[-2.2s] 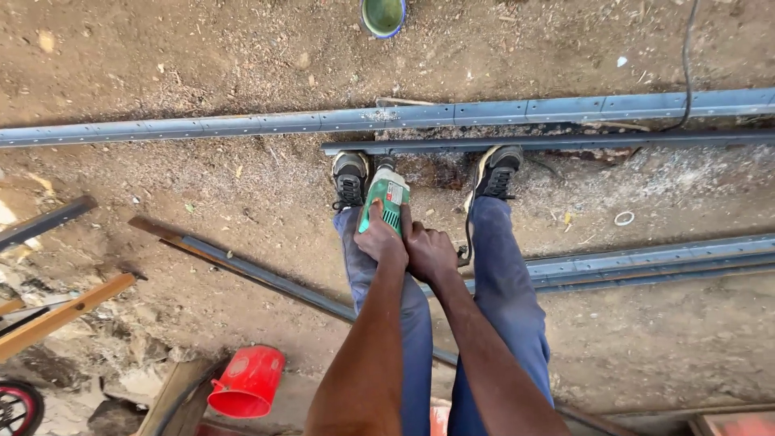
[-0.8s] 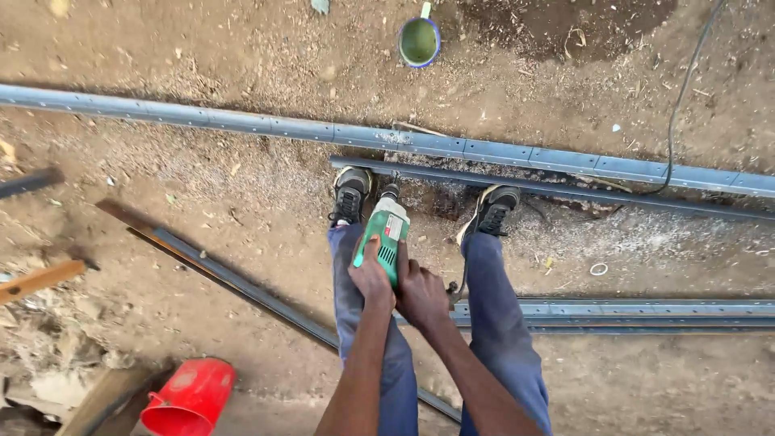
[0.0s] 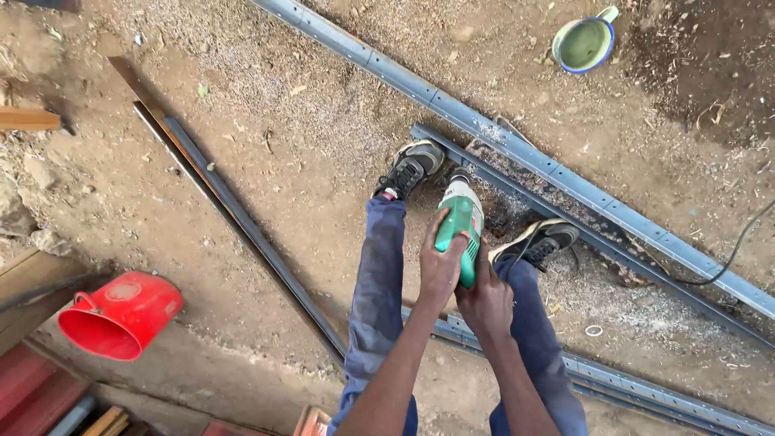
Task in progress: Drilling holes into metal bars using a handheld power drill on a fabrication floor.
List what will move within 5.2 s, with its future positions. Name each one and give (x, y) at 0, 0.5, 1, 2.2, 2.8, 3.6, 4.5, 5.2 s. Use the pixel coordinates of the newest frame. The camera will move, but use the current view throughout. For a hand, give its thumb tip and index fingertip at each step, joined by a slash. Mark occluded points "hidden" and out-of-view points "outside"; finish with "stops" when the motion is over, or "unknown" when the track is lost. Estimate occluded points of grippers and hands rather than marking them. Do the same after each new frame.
green and silver power drill: (460, 220) (461, 219) (449, 217) (482, 205) (470, 208) (477, 200) (482, 201) (483, 200)
left hand: (467, 233)/(446, 206) (467, 230)/(450, 206) (441, 208)/(428, 205) (485, 201)/(462, 194) (432, 201)/(433, 205) (444, 188)/(441, 194) stops
right hand: (457, 279)/(483, 243) (458, 279)/(484, 240) (446, 275)/(463, 231) (467, 268)/(494, 226) (469, 273)/(487, 227) (467, 263)/(487, 220) (495, 267)/(506, 214) (492, 264)/(502, 216)

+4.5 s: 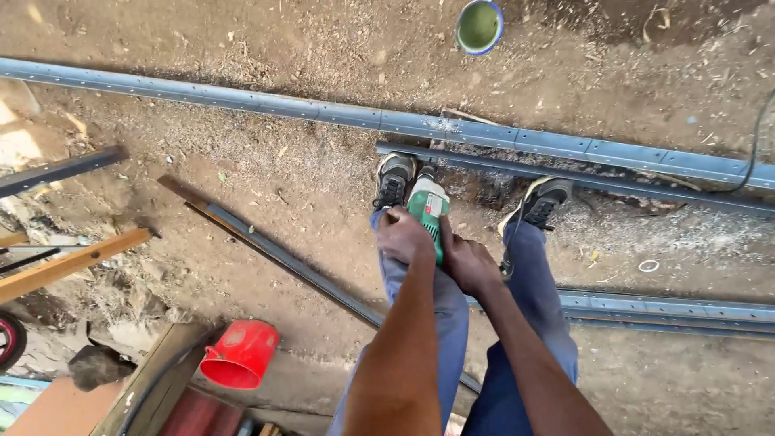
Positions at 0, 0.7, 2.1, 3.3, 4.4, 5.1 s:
right hand: (447, 263)/(443, 216) (444, 261)/(443, 217) (445, 253)/(444, 213) (446, 250)/(445, 211) (448, 250)/(441, 210) (431, 267)/(435, 220)

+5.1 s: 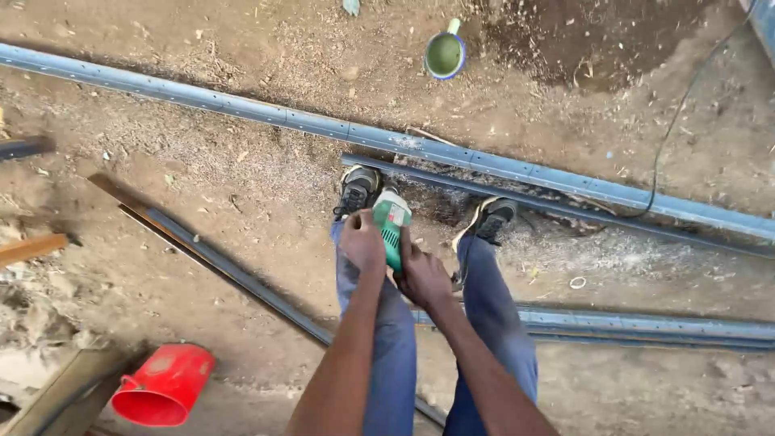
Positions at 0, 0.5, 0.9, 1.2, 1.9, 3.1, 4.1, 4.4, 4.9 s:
green and silver power drill: (391, 220) (402, 283) (376, 273) (398, 291) (425, 273) (415, 239) (404, 232) (401, 232) (399, 227)
dark grey angle iron bar: (545, 205) (545, 205) (532, 201) (543, 217) (574, 215) stops
left hand: (368, 216)/(373, 215) (398, 254)/(390, 252) (379, 257)/(363, 252) (399, 273)/(383, 267) (425, 243)/(416, 247) (415, 209)/(418, 217) (380, 255)/(388, 242) (378, 254)/(387, 239) (376, 247)/(385, 233)
right hand: (401, 272)/(406, 227) (426, 338)/(432, 288) (441, 187)/(444, 172) (466, 200)/(464, 198) (416, 319)/(446, 279) (431, 281)/(435, 238) (425, 277)/(424, 243) (417, 280)/(423, 244) (412, 274)/(419, 238)

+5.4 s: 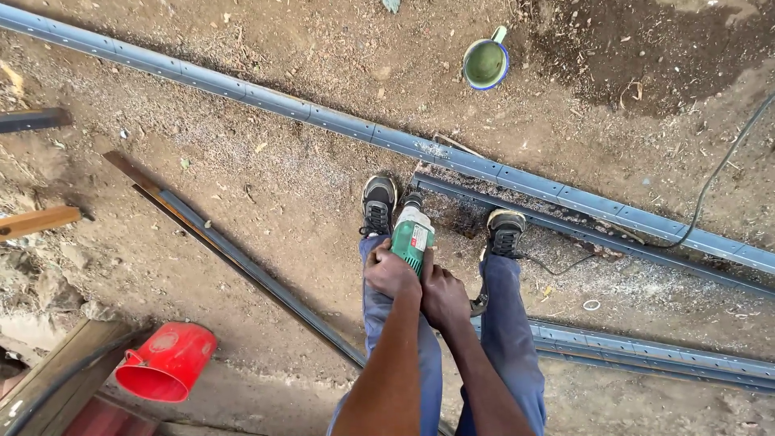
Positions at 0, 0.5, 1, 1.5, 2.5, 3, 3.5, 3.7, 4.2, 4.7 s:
right hand: (422, 285)/(431, 252) (423, 283)/(431, 251) (428, 282)/(434, 248) (424, 284)/(433, 246) (422, 278)/(431, 254) (425, 281)/(432, 243) (423, 278)/(433, 245) (419, 278)/(430, 248) (420, 277)/(432, 246) (437, 271)/(436, 239)

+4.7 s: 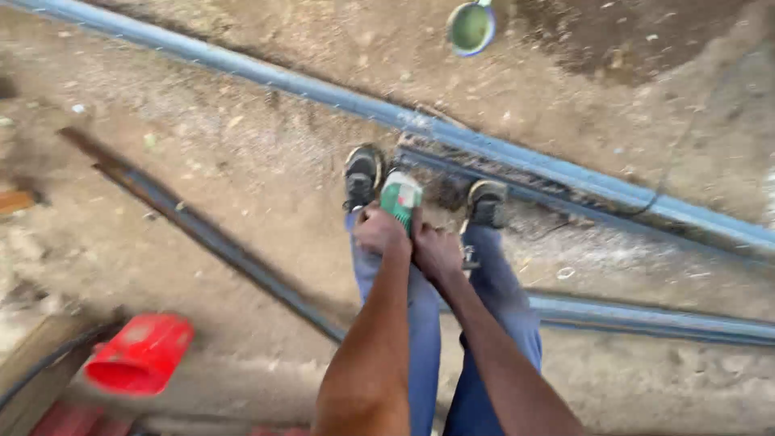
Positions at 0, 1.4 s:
green and silver power drill: (400, 201) (433, 243)
left hand: (368, 217)/(375, 206) (432, 216)/(404, 217)
right hand: (422, 241)/(420, 210) (447, 292)/(463, 252)

